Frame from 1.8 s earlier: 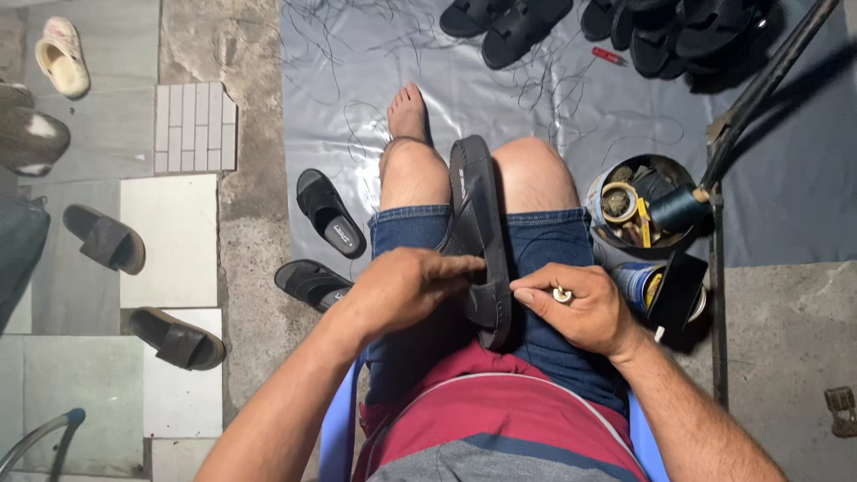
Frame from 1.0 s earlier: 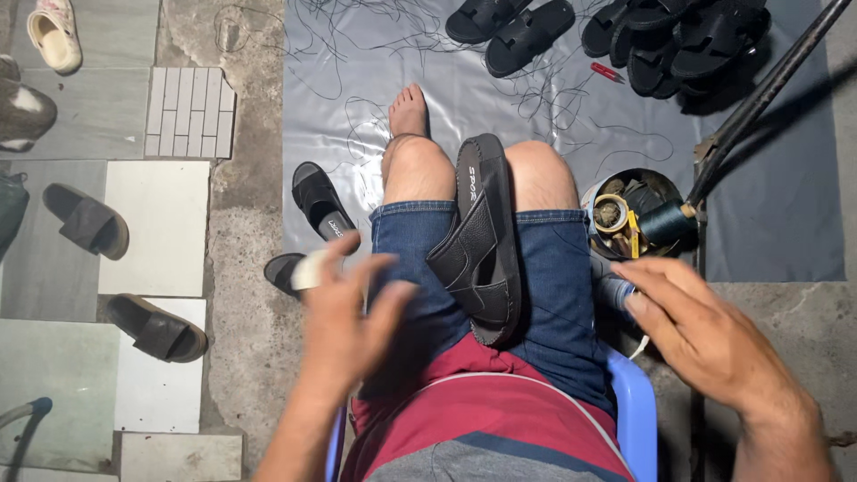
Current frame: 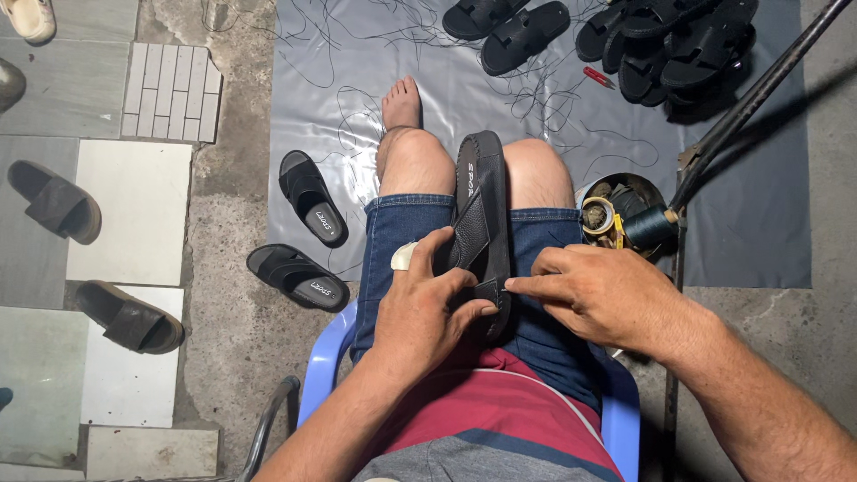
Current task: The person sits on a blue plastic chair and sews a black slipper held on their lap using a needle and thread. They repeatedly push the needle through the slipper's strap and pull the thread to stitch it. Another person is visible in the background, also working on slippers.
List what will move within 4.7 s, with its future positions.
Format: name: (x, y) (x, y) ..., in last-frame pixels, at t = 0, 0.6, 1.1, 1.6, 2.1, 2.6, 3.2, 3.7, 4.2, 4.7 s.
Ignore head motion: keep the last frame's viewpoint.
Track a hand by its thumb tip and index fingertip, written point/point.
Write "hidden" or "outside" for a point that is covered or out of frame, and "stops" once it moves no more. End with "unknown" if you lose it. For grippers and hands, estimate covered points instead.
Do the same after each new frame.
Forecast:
black SPORT slipper: (479, 238) (486, 233) (486, 229) (485, 218) (485, 222) (485, 223) (486, 226) (485, 229) (487, 233) (483, 240)
brass-handled stitching awl: (520, 291) hidden hidden hidden (520, 288) (538, 296) (548, 309) (542, 308) (565, 322) (593, 338)
left hand: (491, 308)/(469, 289) (511, 315)/(489, 297) (510, 307)/(481, 297) (497, 298)/(483, 271) (482, 320)/(480, 290) (453, 301)/(457, 279) (471, 289)/(499, 269) (486, 280)/(480, 273) (467, 287)/(510, 256) (515, 319)/(521, 302)
right hand: (545, 300)/(520, 291) (540, 305)/(525, 296) (534, 294)/(518, 281) (531, 289)/(525, 281) (530, 299)/(520, 278) (521, 298)/(523, 277) (519, 300)/(521, 279) (517, 299)/(519, 280) (574, 320)/(537, 287) (562, 345)/(540, 285)

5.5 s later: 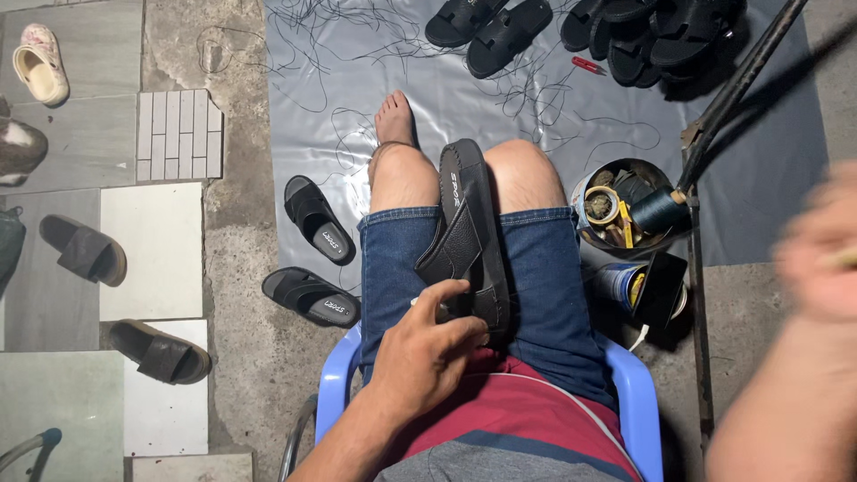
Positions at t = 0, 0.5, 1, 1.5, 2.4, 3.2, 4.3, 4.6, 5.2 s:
brass-handled stitching awl: (841, 257) (543, 305) (548, 281) (549, 281) (518, 288) hidden (527, 302) (535, 317) hidden
left hand: (476, 345)/(482, 331) (441, 331)/(441, 314) (476, 345)/(458, 264) (452, 287)/(481, 263) (480, 305)/(476, 275) (495, 301)/(485, 295) (478, 313)/(484, 313) (463, 294)/(465, 275) (466, 304)/(500, 274)
right hand: outside (522, 303)/(516, 296) (518, 286)/(513, 282) (513, 280)/(508, 279) (544, 294)/(508, 285) (534, 305)/(525, 298) (514, 303)/(509, 285) (510, 307)/(502, 289) (512, 312)/(499, 296)

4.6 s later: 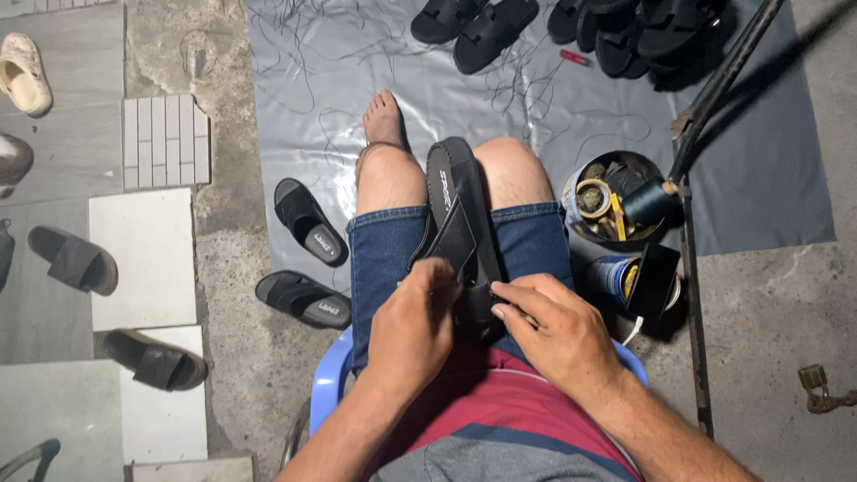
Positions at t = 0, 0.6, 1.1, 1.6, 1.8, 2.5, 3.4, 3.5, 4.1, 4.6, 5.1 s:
brass-handled stitching awl: (524, 316) hidden hidden (547, 287) (628, 261) outside (527, 290) (529, 292) (531, 286) (516, 285) (500, 285)
left hand: (450, 295)/(452, 276) (453, 306)/(486, 274) (497, 319)/(488, 265) (480, 292)/(484, 286) (481, 327)/(482, 313) (466, 342)/(472, 329) (440, 317)/(443, 287) (465, 323)/(450, 269) (440, 284)/(459, 259) (353, 299)/(339, 283) (490, 315)/(460, 293)
right hand: (499, 307)/(490, 289) (500, 312)/(487, 296) (573, 304)/(525, 264) (511, 289)/(527, 314) (511, 296)/(510, 287) outside (498, 290)/(493, 283) (501, 292)/(495, 284) (498, 283)/(493, 276) (583, 297)/(554, 268) (528, 293)/(494, 284)

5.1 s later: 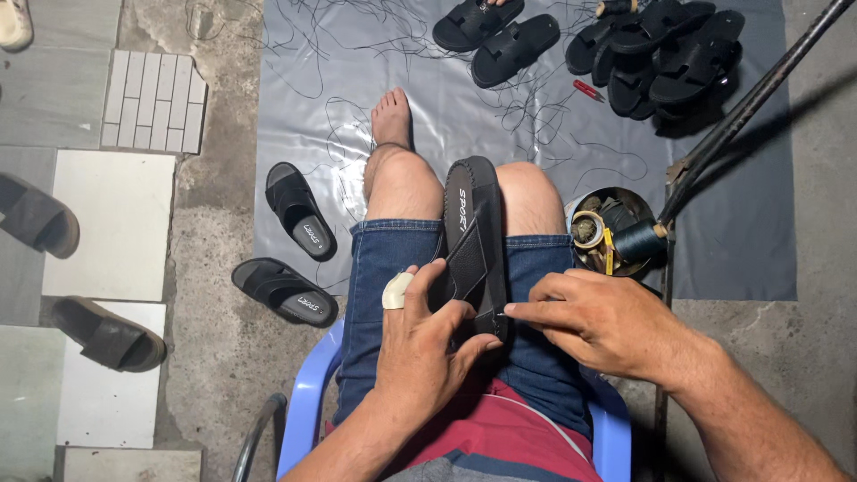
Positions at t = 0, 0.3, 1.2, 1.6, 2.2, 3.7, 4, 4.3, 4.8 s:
left hand: (497, 343)/(468, 317) (495, 343)/(467, 317) (508, 331)/(481, 327) (504, 323)/(478, 326) (499, 319)/(471, 322) (450, 362)/(450, 360) (470, 330)/(495, 313) (467, 311)/(464, 306) (458, 338)/(503, 293)
right hand: (539, 327)/(506, 313) (541, 324)/(502, 312) (532, 334)/(513, 307) (532, 315)/(510, 304) (537, 317)/(510, 302) (522, 329)/(509, 308) (520, 333)/(509, 308) (516, 332)/(508, 310) (525, 337)/(510, 311)

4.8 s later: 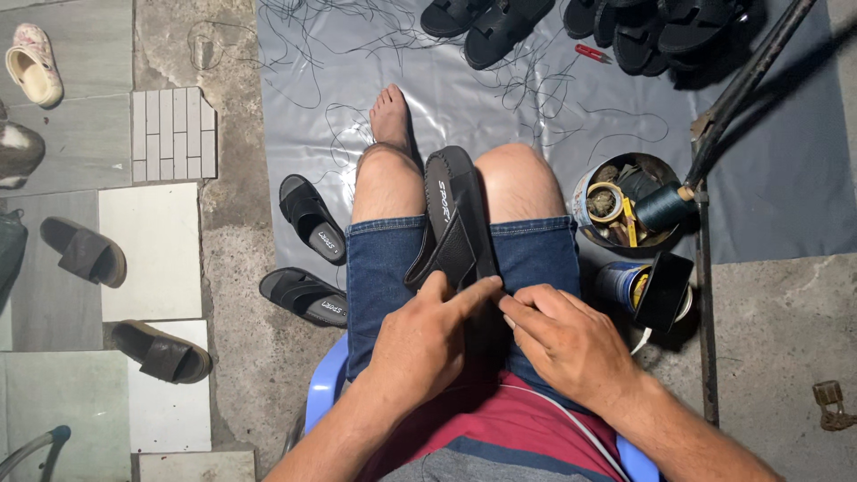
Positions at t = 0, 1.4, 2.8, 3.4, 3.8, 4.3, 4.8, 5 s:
brass-handled stitching awl: hidden hidden (524, 305) (516, 306) (511, 307) (494, 304) stops
left hand: (450, 331)/(492, 282) (454, 357)/(466, 345) (438, 307)/(453, 290) (308, 291)/(312, 303) (461, 335)/(454, 303) (475, 324)/(463, 314) stops
right hand: (517, 324)/(499, 300) (701, 286)/(696, 271) (489, 302)/(495, 303) (612, 303)/(600, 266) (552, 324)/(508, 301) (522, 321)/(501, 308) (510, 319)/(507, 315) (503, 318)/(502, 315)

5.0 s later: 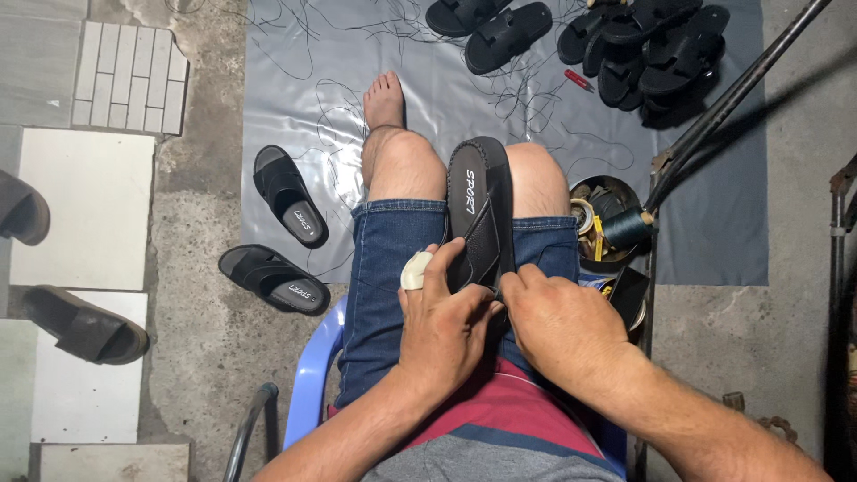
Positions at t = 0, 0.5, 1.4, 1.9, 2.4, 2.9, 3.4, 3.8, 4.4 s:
brass-handled stitching awl: (509, 294) (505, 294) hidden hidden (563, 292) (561, 304) (550, 294) (541, 285) (548, 294)
left hand: (495, 309)/(486, 303) (428, 350)/(434, 342) (475, 303)/(490, 289) (486, 296)/(497, 271) (509, 297)/(513, 292) (497, 335)/(499, 322) (460, 331)/(453, 307) (403, 309)/(435, 309) (457, 279)/(477, 257)
right hand: (521, 310)/(519, 307) (514, 313)/(508, 295) (517, 317)/(511, 292) (601, 310)/(563, 270) (534, 302)/(525, 278) (537, 307)/(533, 311) (580, 284)/(582, 246) (514, 285)/(510, 280) (514, 286)/(508, 280)

